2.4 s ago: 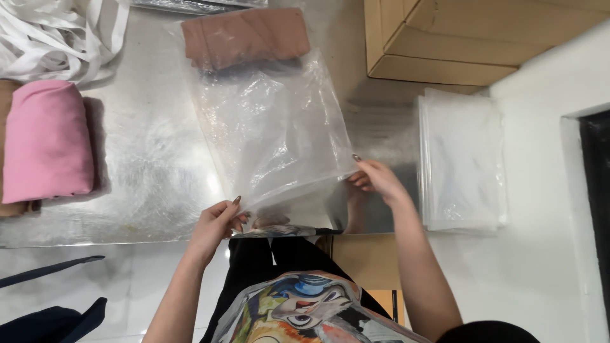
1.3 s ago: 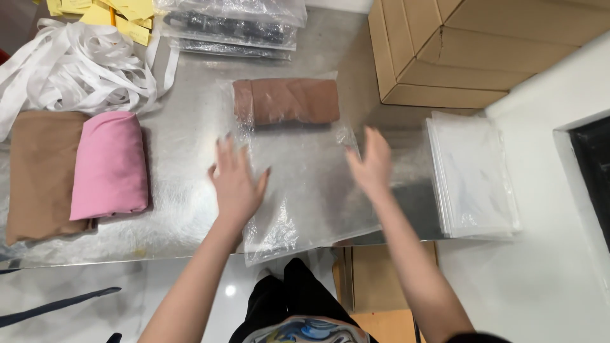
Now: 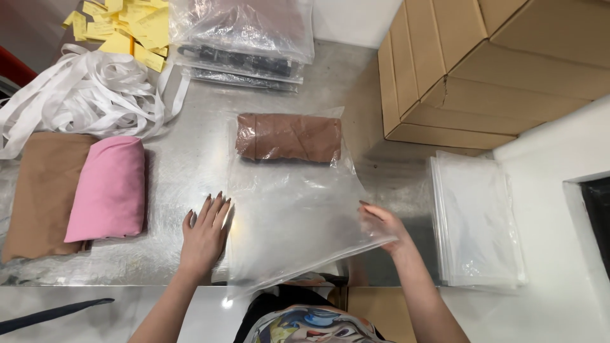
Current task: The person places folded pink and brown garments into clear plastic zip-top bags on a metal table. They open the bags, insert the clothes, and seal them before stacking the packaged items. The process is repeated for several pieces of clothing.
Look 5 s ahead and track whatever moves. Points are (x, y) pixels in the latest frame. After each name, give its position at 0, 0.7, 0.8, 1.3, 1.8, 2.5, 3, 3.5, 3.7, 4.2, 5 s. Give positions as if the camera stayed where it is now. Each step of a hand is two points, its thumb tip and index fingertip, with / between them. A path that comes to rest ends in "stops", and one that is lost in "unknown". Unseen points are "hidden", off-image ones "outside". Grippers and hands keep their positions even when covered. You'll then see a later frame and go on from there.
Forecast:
reddish-brown garment in clear bag: (294, 181) (296, 125) (295, 125) (293, 138) (291, 161) (238, 102) (230, 99) stops
clear plastic zip-top bag: hidden hidden hidden hidden hidden hidden hidden (476, 205) (477, 208) (371, 197) (371, 198)
left hand: (224, 225)/(228, 203) (246, 138)/(248, 148) (245, 133)/(244, 144) (242, 148)/(241, 158) (237, 150)/(227, 156) (180, 90)/(149, 75) (298, 169)/(292, 153) (329, 192)/(325, 170) (330, 193)/(327, 171) (330, 192)/(326, 174) (345, 200)/(331, 186)
right hand: (364, 205)/(362, 207) (358, 121)/(354, 113) (353, 126)/(359, 116) (343, 145)/(347, 147) (344, 162)/(338, 162) (276, 106)/(294, 107) (392, 178)/(401, 173) (454, 228)/(452, 223) (467, 229)/(463, 223) (395, 209)/(399, 200) (400, 210)/(405, 214)

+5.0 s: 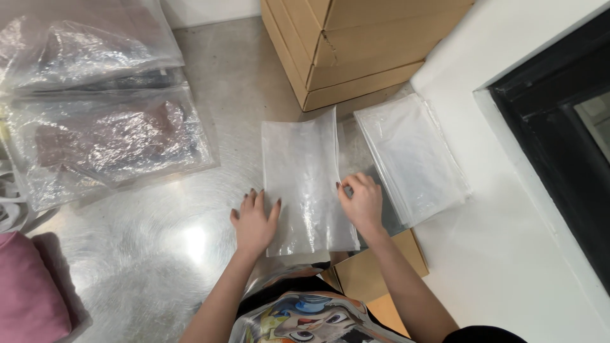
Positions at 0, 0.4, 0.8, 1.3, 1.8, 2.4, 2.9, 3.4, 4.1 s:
clear plastic zip-top bag: (307, 187) (285, 201) (266, 212) (332, 182) stops
left hand: (281, 202)/(264, 191) (252, 193)/(262, 199) (196, 222)/(198, 229) (263, 195)/(263, 204) (257, 215)/(261, 214) (257, 220)/(260, 220) (258, 226)/(261, 220) (255, 214)/(261, 218) (259, 220)/(260, 218)
right hand: (339, 188)/(344, 191) (282, 211)/(281, 196) (327, 204)/(339, 198) (402, 150)/(429, 127) (265, 248)/(274, 226) (273, 238)/(271, 232) (276, 236)/(271, 230) (277, 234)/(272, 229) (274, 230)/(272, 225)

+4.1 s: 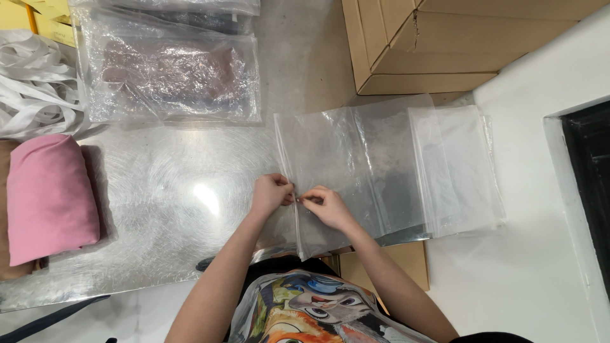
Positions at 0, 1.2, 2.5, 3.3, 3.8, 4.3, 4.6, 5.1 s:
folded pink garment: (52, 198) (52, 198) (43, 195) (169, 182) (205, 184) (273, 156) (294, 150) (278, 133)
clear plastic zip-top bag: (370, 171) (381, 171) (331, 161) (332, 161) (332, 160) (335, 156) (341, 150) (336, 142)
left hand: (290, 189)/(291, 188) (303, 174)/(300, 183) (88, 171)/(37, 182) (188, 191)/(146, 185) (213, 196)/(182, 181) (280, 161)/(260, 144) (296, 151)/(281, 142) (288, 132)/(267, 130)
right hand: (303, 202)/(301, 197) (313, 179)/(314, 184) (286, 144)/(286, 153) (278, 149)/(277, 155) (283, 149)/(281, 156) (278, 159)/(278, 165) (279, 158)/(281, 165) (281, 181)/(299, 183)

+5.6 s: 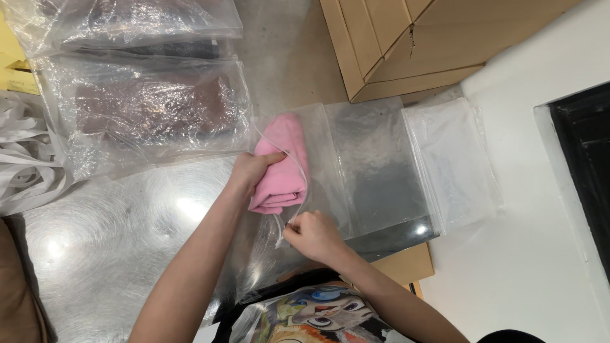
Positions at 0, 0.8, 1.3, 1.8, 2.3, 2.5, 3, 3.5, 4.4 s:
folded pink garment: (280, 165) (313, 169) (317, 172) (340, 176) (373, 156) (379, 153) (377, 147) (375, 155) (375, 160)
clear plastic zip-top bag: (341, 171) (341, 189) (341, 188) (343, 182) (331, 165) (337, 154) (314, 185) (317, 190) (326, 202)
left hand: (290, 157)/(267, 160) (318, 183)/(297, 168) (295, 196)/(309, 172) (330, 187)/(354, 172) (373, 158)/(385, 148) (377, 156)/(389, 148) (278, 191)/(278, 169) (218, 207)/(218, 210) (258, 290)/(264, 298)
right hand: (288, 229)/(296, 242) (277, 190)/(296, 199) (268, 182)/(279, 191) (239, 197)/(255, 207) (242, 206)/(255, 219) (252, 199)/(270, 211) (368, 152)/(387, 132) (365, 167)/(389, 146) (370, 172)/(394, 154)

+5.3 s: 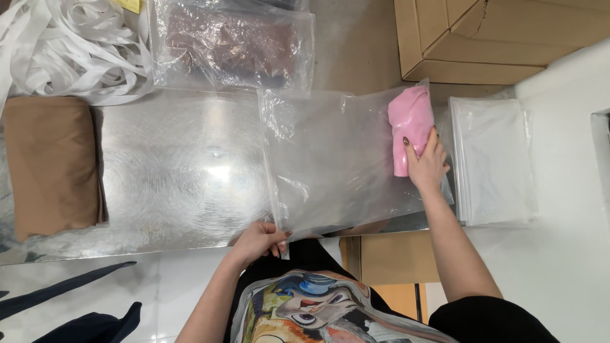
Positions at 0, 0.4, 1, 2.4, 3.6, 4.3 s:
folded pink garment: (412, 131) (393, 136) stops
clear plastic zip-top bag: (353, 160) (349, 154) (343, 153) (335, 156) (326, 168) (324, 163)
left hand: (288, 237)/(286, 245) (280, 233)/(278, 239) (269, 224)/(271, 225) (259, 229)/(259, 234) (250, 211)/(249, 225) (252, 199)/(250, 214)
right hand: (407, 141)/(434, 130) (309, 170)/(317, 140) (272, 219)/(259, 215) (274, 170)/(274, 168) (268, 104)/(267, 101) (295, 153)/(306, 127)

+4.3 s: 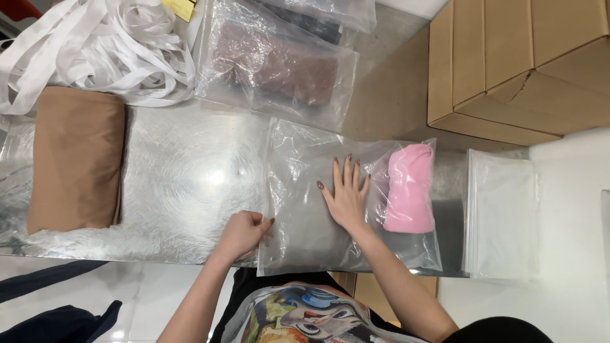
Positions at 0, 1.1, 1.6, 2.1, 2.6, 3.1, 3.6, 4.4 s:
folded pink garment: (410, 189) (410, 189) (410, 189) (426, 187) (415, 187) (393, 183) (363, 176) outside
clear plastic zip-top bag: (350, 200) (366, 200) (422, 197) (420, 210) (411, 208) (391, 207) (371, 211) outside
left hand: (274, 224)/(269, 239) (333, 219)/(329, 232) (478, 254)/(458, 247) (437, 193)/(442, 168) (411, 192)/(389, 161) (378, 198)/(357, 202) (355, 196)/(347, 193) (278, 21)/(270, 27)
right hand: (321, 184)/(335, 160) (374, 194)/(365, 178) (457, 216)/(451, 219) (437, 210)/(460, 193) (437, 206)/(451, 201) (411, 197)/(403, 197) (384, 192)/(378, 176) outside

